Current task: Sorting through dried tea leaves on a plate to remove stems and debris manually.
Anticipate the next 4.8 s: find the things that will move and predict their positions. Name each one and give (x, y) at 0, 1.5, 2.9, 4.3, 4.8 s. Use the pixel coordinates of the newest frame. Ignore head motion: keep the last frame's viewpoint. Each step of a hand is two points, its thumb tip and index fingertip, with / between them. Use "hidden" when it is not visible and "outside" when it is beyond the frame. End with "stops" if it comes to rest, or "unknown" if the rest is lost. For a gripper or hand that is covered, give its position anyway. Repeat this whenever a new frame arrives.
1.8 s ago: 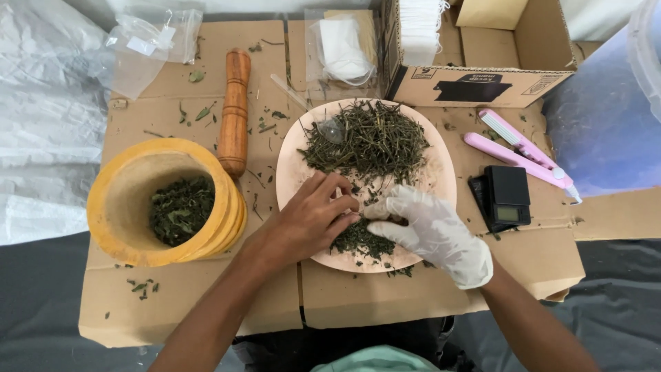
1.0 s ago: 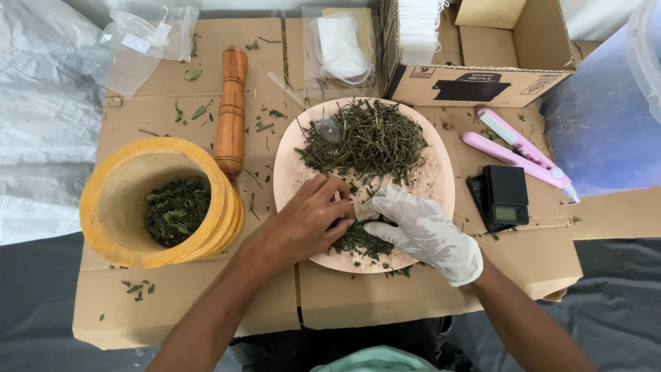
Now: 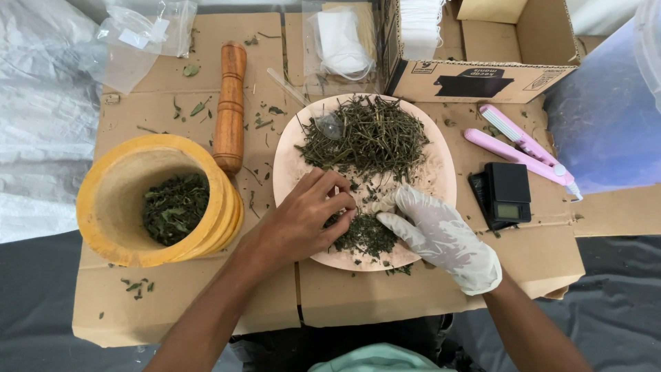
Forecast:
small pile of dried tea leaves: (366, 235) (360, 234) (359, 234) (366, 232) (348, 241)
left hand: (350, 211)/(348, 214) (345, 195)/(347, 194) (342, 196)/(345, 194) (336, 194)/(333, 191) (332, 187)/(336, 171)
right hand: (386, 216)/(384, 213) (357, 210)/(345, 207) (382, 222)/(370, 208) (355, 198)/(342, 189) (350, 233)/(335, 224)

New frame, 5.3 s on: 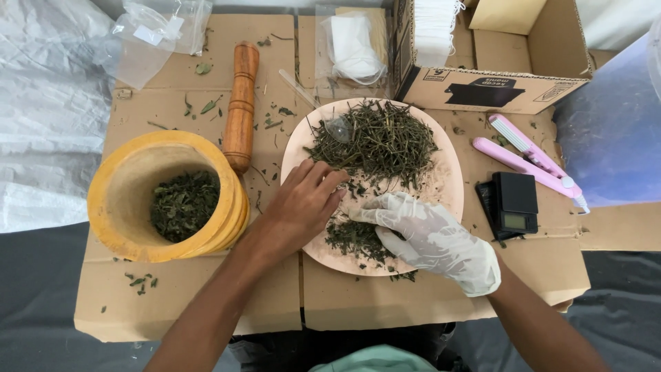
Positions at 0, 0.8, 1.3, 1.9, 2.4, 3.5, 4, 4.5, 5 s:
small pile of dried tea leaves: (359, 239) (364, 241) (355, 240) (366, 241) (376, 233) (376, 233) (344, 238) (376, 233) (360, 238)
left hand: (342, 191)/(346, 180) (349, 222)/(352, 220) (346, 213)/(350, 209) (352, 225)/(359, 225) (351, 209)/(357, 204) (339, 187)/(342, 175) stops
right hand: (374, 229)/(358, 217) (378, 229)/(376, 220) (370, 234)/(371, 228) (376, 227)/(376, 219) (394, 205)/(399, 201) (393, 156)/(398, 153) (352, 222)/(356, 220) (390, 176)/(396, 182) (387, 239)/(379, 217)

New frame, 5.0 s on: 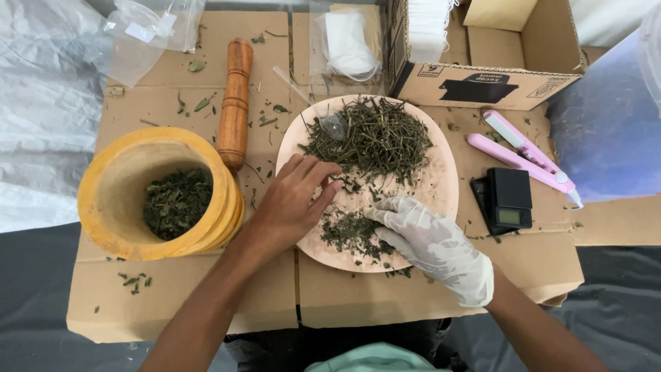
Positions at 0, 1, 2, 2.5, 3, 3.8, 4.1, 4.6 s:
left hand: (336, 183)/(340, 173) (340, 187)/(342, 176) (326, 188)/(321, 190) (329, 177)/(331, 165) (322, 174)/(325, 163) (338, 209)/(340, 207) (322, 178)/(328, 170) (319, 177)/(329, 168)
right hand: (383, 234)/(376, 212) (388, 198)/(384, 180) (288, 182)/(269, 166) (357, 240)/(345, 232) (361, 215)/(348, 206) (379, 214)/(359, 197) (373, 212)/(344, 193) (381, 220)/(355, 201)

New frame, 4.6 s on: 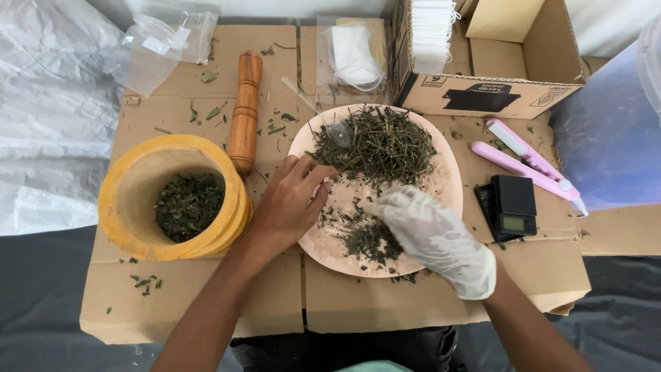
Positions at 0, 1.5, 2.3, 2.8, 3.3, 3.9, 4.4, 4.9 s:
small pile of dried tea leaves: (371, 240) (372, 244) (386, 238) (386, 238) (384, 238) (384, 238) (367, 242) (360, 242)
left hand: (326, 183)/(336, 174) (347, 206)/(354, 200) (342, 202)/(348, 200) stops
right hand: (387, 226)/(360, 207) (400, 248)/(374, 221) (435, 215)/(412, 200) (425, 223)/(406, 205) (420, 215)/(403, 195) (409, 219)/(399, 206) (382, 253)/(371, 221) (380, 250)/(369, 235)

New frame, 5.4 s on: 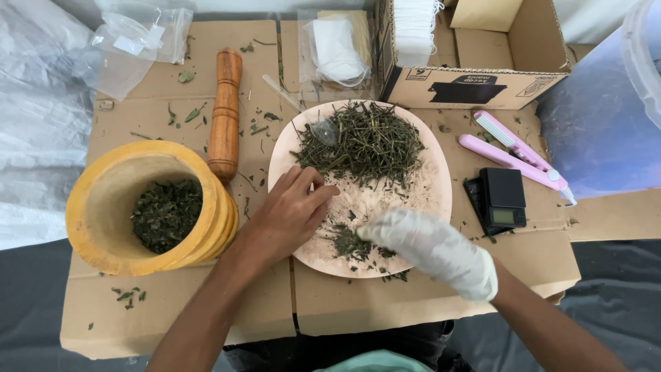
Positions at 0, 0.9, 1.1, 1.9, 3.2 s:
pinch of dried tea leaves: (380, 246) (159, 171) hidden hidden hidden
left hand: (323, 201)/(332, 201) (334, 206)/(322, 221) (325, 200)/(317, 207) (314, 189)/(321, 180) (319, 194)/(324, 192)
right hand: (376, 234)/(363, 230) (155, 167)/(134, 153) (183, 207)/(181, 201) (413, 198)/(378, 206) (368, 245)/(367, 242)

